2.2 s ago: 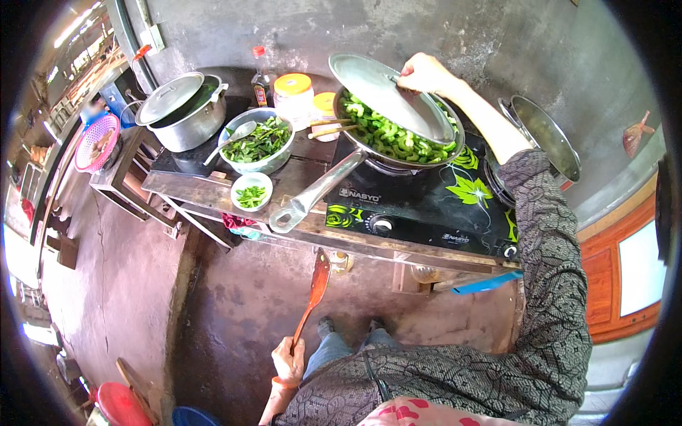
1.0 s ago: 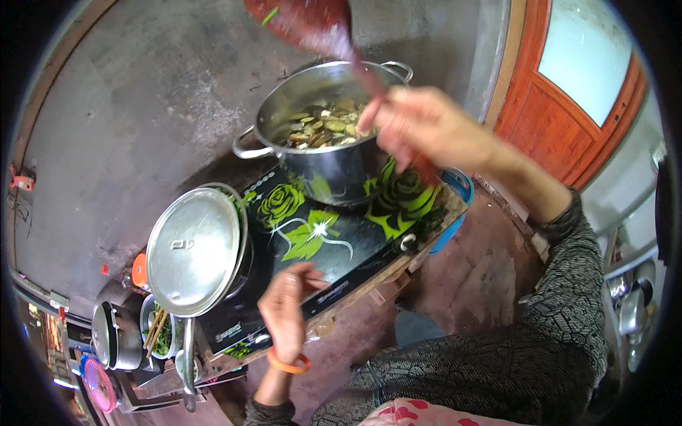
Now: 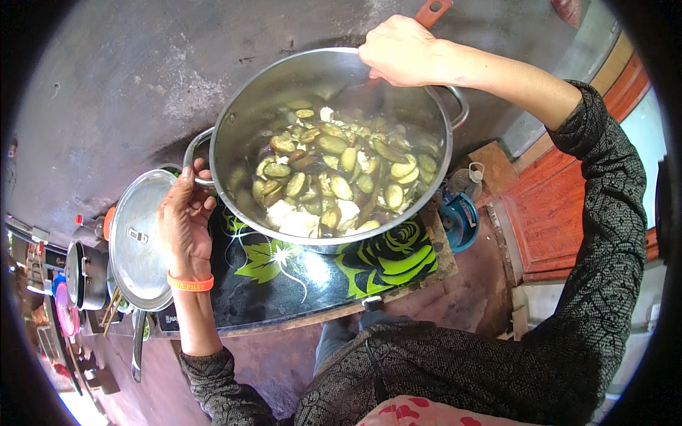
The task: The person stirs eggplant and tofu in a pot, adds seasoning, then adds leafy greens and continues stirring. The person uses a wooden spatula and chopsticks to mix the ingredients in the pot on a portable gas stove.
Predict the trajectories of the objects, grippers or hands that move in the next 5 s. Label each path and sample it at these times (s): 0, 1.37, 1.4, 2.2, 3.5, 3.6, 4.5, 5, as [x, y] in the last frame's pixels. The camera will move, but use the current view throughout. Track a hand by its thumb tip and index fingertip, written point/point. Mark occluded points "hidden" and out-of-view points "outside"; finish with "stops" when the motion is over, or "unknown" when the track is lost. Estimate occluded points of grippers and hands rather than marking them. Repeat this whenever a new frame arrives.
reddish wooden spatula: [392, 59] [427, 143] [422, 150] [386, 62] [356, 67] [346, 66] [382, 120] [366, 98]
left hand: [186, 170]/[201, 163] [192, 177]/[207, 166] [193, 177]/[207, 166] [179, 193]/[182, 182] [190, 179]/[186, 168] [191, 178]/[186, 168] [185, 174]/[194, 166] [193, 169]/[206, 157]
right hand: [380, 71]/[388, 61] [417, 169]/[440, 139] [411, 178]/[439, 149] [400, 60]/[419, 47] [361, 58]/[372, 60] [333, 65]/[344, 68] [398, 115]/[402, 93] [358, 122]/[370, 111]

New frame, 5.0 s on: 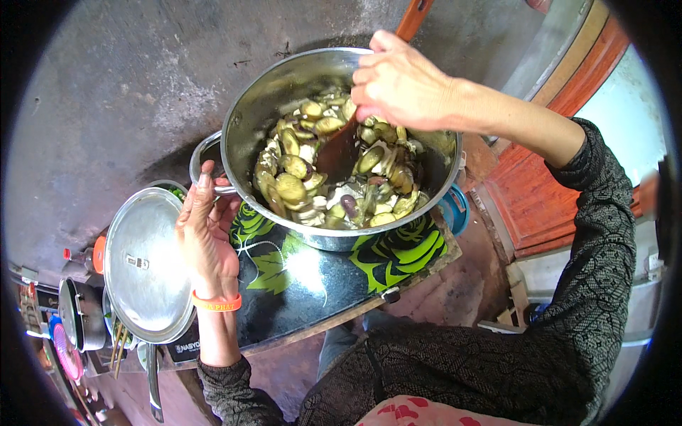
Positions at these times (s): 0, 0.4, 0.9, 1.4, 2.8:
reddish wooden spatula: [373, 94] [371, 43] [437, 92] [425, 136] [295, 79]
left hand: [200, 178]/[209, 165] [196, 191]/[210, 177] [198, 188]/[211, 176] [196, 188]/[210, 176] [200, 195]/[199, 184]
right hand: [367, 117]/[378, 106] [368, 43]/[380, 38] [423, 129]/[432, 115] [398, 170]/[412, 161] [313, 132]/[312, 116]

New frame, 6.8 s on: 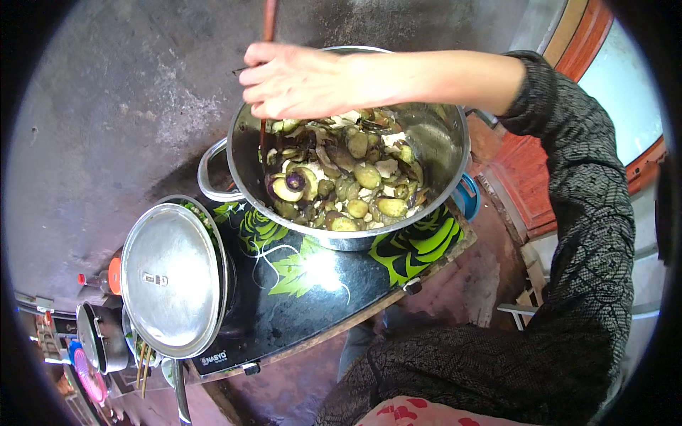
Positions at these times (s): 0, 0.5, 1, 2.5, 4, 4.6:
reddish wooden spatula: [265, 85] [325, 76] [433, 42] [440, 67] [459, 70] [426, 78]
right hand: [283, 104]/[279, 103] [337, 93]/[338, 85] [454, 44]/[457, 37] [500, 57]/[496, 48] [541, 91]/[535, 85] [508, 81]/[502, 73]

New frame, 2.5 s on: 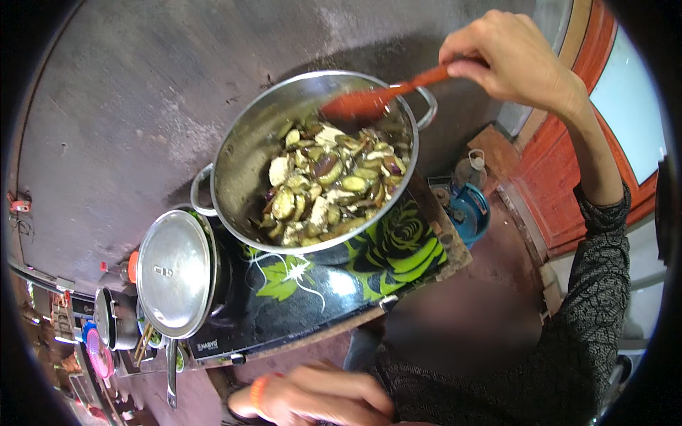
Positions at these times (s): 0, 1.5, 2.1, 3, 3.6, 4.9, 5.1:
round metal pan lid: [175, 274] [175, 274] [175, 274] [175, 274] [175, 274] [179, 275] [153, 291]
reddish wooden spatula: [410, 84] [440, 83] [398, 97] [356, 143] stops
pair of wooden chopsticks: [144, 339] [144, 339] [144, 339] [144, 339] [141, 341] [239, 289] [239, 266]
left hand: [366, 424]/[373, 411] [276, 140]/[276, 132] [232, 263]/[226, 259] [131, 386]/[131, 384] [143, 343]/[143, 338] [167, 268]/[167, 261] [144, 284]/[141, 277]
right hand: [456, 65]/[452, 56] [519, 97]/[515, 92] [472, 92]/[468, 83] [224, 212]/[174, 194] [149, 341]/[133, 335] [241, 288]/[231, 270] [241, 265]/[231, 246]

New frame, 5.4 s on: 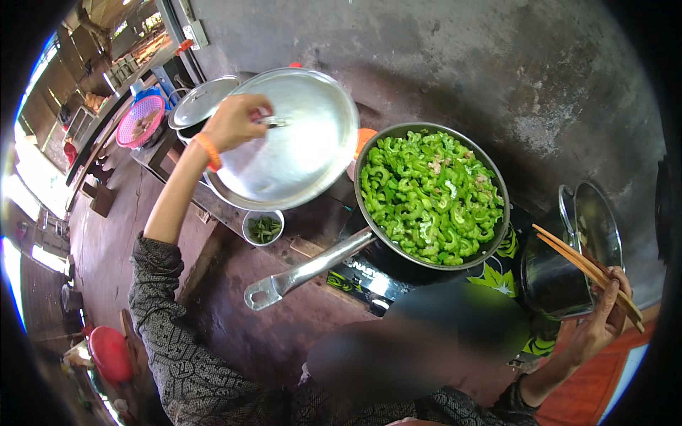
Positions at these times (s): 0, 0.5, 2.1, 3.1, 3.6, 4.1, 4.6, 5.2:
round metal pan lid: [280, 138] [226, 106] [333, 119] stops
pair of wooden chopsticks: [588, 274] [591, 290] [639, 299] [634, 273] [619, 330] [621, 319] [633, 305] [616, 335]
slice of eggplant: hidden hidden hidden [607, 250] [592, 328] [597, 296] [617, 270] [599, 314]
left hand: [262, 128]/[267, 114] [217, 97]/[215, 93] [400, 356]/[406, 341] [359, 379]/[353, 371] [359, 383]/[352, 377] [355, 387]/[348, 383] [376, 376]/[368, 374] [566, 324]/[588, 316]
right hand: [615, 286]/[614, 271] [613, 306]/[611, 293] [644, 289]/[637, 287] [652, 272]/[641, 270] unknown

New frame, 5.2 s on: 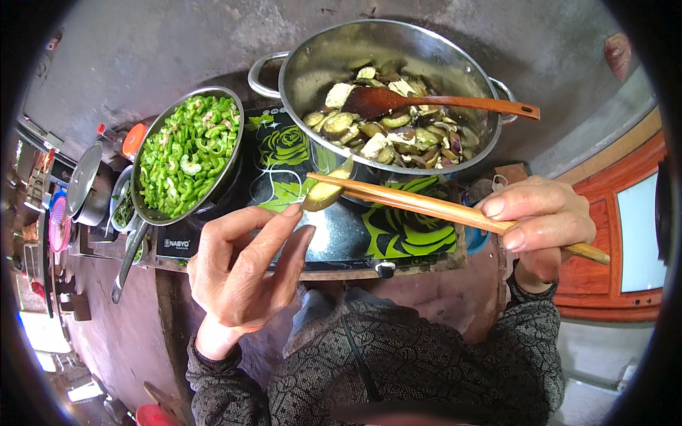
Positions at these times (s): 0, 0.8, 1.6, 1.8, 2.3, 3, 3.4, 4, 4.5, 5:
reddish wooden spatula: [437, 101] [437, 101] [437, 101] [437, 101] [443, 78] [429, 77] [500, 57] [457, 95] [448, 65] [453, 111]
pair of wooden chopsticks: [458, 213] [524, 140] [429, 239] [345, 182] [202, 104] [226, 96] [216, 100] [218, 98] [188, 141] [212, 124]
slice of eggplant: [327, 189] [361, 392] hidden hidden hidden hidden hidden hidden hidden hidden
left hand: [300, 225]/[294, 203] [287, 388]/[285, 391] [402, 257]/[428, 205] [323, 163]/[380, 170] [220, 78]/[220, 76] [248, 80]/[248, 77] [245, 83]/[242, 81] [248, 83]/[242, 80] [220, 134]/[213, 125] [232, 106]/[235, 102]
right hand: [546, 290]/[512, 234] [627, 246]/[595, 185] [457, 310]/[454, 278] [418, 239]/[403, 224] [482, 82]/[484, 75] [437, 81]/[450, 74] [499, 60]/[512, 52] [453, 95]/[468, 90] [445, 72]/[456, 65] [464, 118]/[475, 104]

